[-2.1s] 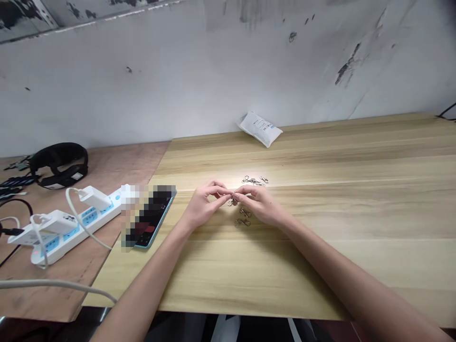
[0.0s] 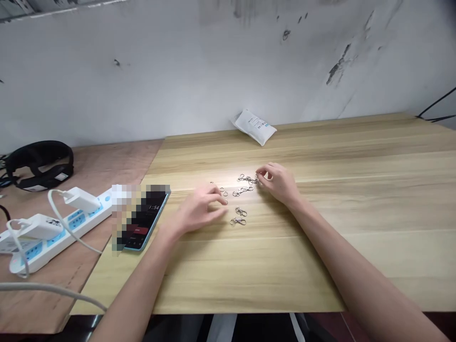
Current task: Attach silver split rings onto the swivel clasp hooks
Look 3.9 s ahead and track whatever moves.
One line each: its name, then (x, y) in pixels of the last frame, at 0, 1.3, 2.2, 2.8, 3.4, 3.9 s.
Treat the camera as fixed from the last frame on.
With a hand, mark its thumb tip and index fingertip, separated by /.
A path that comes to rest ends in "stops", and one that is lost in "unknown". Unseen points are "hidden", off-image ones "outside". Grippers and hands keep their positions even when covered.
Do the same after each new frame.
silver swivel clasp hook: (238, 222) (227, 201) (254, 176) hidden hidden hidden
silver swivel clasp hook: (241, 212) (241, 212) (241, 212) (241, 212) (241, 201) (237, 186)
left hand: (225, 208)/(226, 207) (226, 198)/(228, 201) (219, 198)/(221, 199) (237, 209)/(237, 207) (243, 209)/(242, 209) (233, 198)/(234, 198)
right hand: (260, 175)/(257, 176) (228, 202)/(229, 204) (255, 174)/(253, 177) (246, 182)/(246, 185) (242, 187)/(242, 191) (238, 195)/(231, 195)

